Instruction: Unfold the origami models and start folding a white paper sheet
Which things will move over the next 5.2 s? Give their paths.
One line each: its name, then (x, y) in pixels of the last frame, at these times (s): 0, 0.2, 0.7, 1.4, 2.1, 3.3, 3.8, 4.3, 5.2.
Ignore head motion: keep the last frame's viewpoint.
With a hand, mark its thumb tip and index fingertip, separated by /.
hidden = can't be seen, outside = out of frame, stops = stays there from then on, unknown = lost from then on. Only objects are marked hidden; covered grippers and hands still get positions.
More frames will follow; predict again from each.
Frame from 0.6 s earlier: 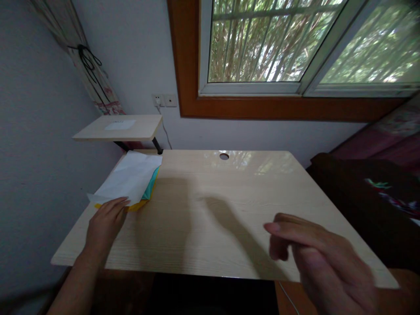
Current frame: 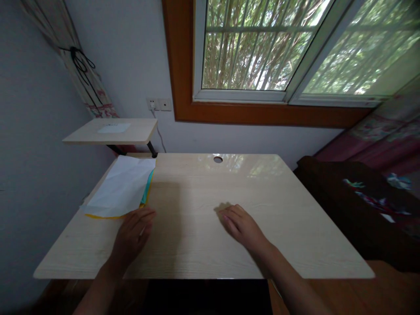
left hand: (149, 224)/(157, 213) (182, 227)/(186, 207) (193, 229)/(194, 202) (193, 229)/(195, 202) (193, 229)/(196, 202) (195, 215)/(198, 193) stops
right hand: (225, 219)/(218, 214) (214, 221)/(208, 206) (198, 231)/(196, 202) unknown

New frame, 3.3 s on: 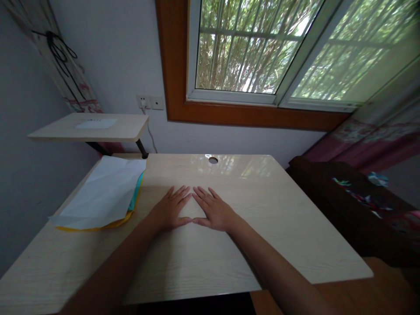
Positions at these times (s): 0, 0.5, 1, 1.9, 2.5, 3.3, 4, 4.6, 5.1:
creased white paper sheet: (103, 192) (103, 192) (103, 192) (103, 192) (103, 192) (101, 194) (100, 194) (119, 184) (185, 170)
left hand: (191, 221)/(193, 195) (192, 221)/(192, 196) (192, 220)/(192, 195) (191, 220)/(192, 196) (190, 219)/(192, 196) (143, 188)/(134, 176) (130, 192)/(123, 181) (130, 197)/(136, 182) (165, 191)/(166, 186)
right hand: (195, 223)/(193, 194) (195, 223)/(193, 195) (195, 223)/(193, 195) (195, 223)/(193, 195) (196, 220)/(193, 196) (214, 193)/(208, 189) (213, 195)/(206, 191) (213, 194)/(206, 191) (223, 185)/(217, 181)

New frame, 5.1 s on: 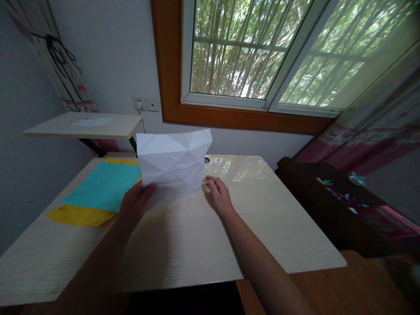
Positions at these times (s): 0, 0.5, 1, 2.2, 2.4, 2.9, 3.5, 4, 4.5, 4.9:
creased white paper sheet: (173, 165) (189, 192) (188, 190) (185, 216) (185, 215) (187, 214) (192, 208) (197, 204) (191, 196) (189, 196)
left hand: (155, 186)/(157, 181) (174, 182)/(175, 181) (170, 186)/(172, 182) unknown
right hand: (211, 181)/(206, 178) (215, 179)/(211, 182) (208, 185)/(208, 185) (203, 188)/(201, 188) (203, 187)/(203, 189) (208, 183)/(213, 192) (214, 180)/(214, 188) (218, 177)/(219, 177) unknown

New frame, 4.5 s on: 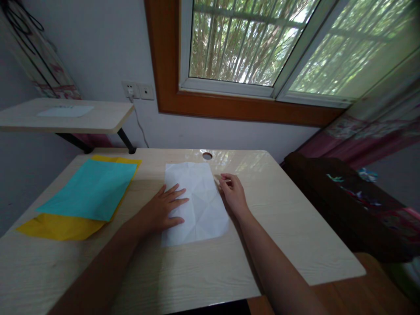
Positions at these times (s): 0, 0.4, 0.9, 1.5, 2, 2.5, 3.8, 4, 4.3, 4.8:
left hand: (182, 222)/(189, 202) (182, 221)/(188, 198) (182, 218)/(187, 195) (187, 196)/(189, 182) (191, 176)/(185, 165) (181, 176)/(174, 165) (193, 207)/(191, 191) (192, 205)/(190, 189) (192, 205)/(190, 190) (194, 210)/(191, 191)

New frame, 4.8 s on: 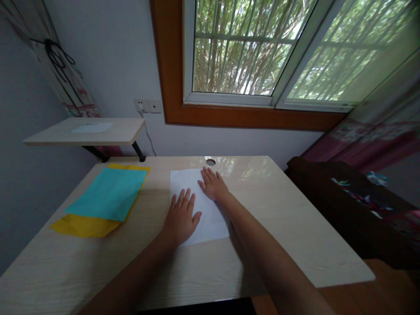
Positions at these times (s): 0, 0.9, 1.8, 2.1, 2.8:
left hand: (199, 213)/(196, 195) (191, 222)/(190, 203) (179, 228)/(178, 208) (167, 231)/(169, 209) (202, 217)/(206, 203)
right hand: (200, 182)/(202, 171) (205, 201)/(200, 189) (215, 212)/(213, 197) stops

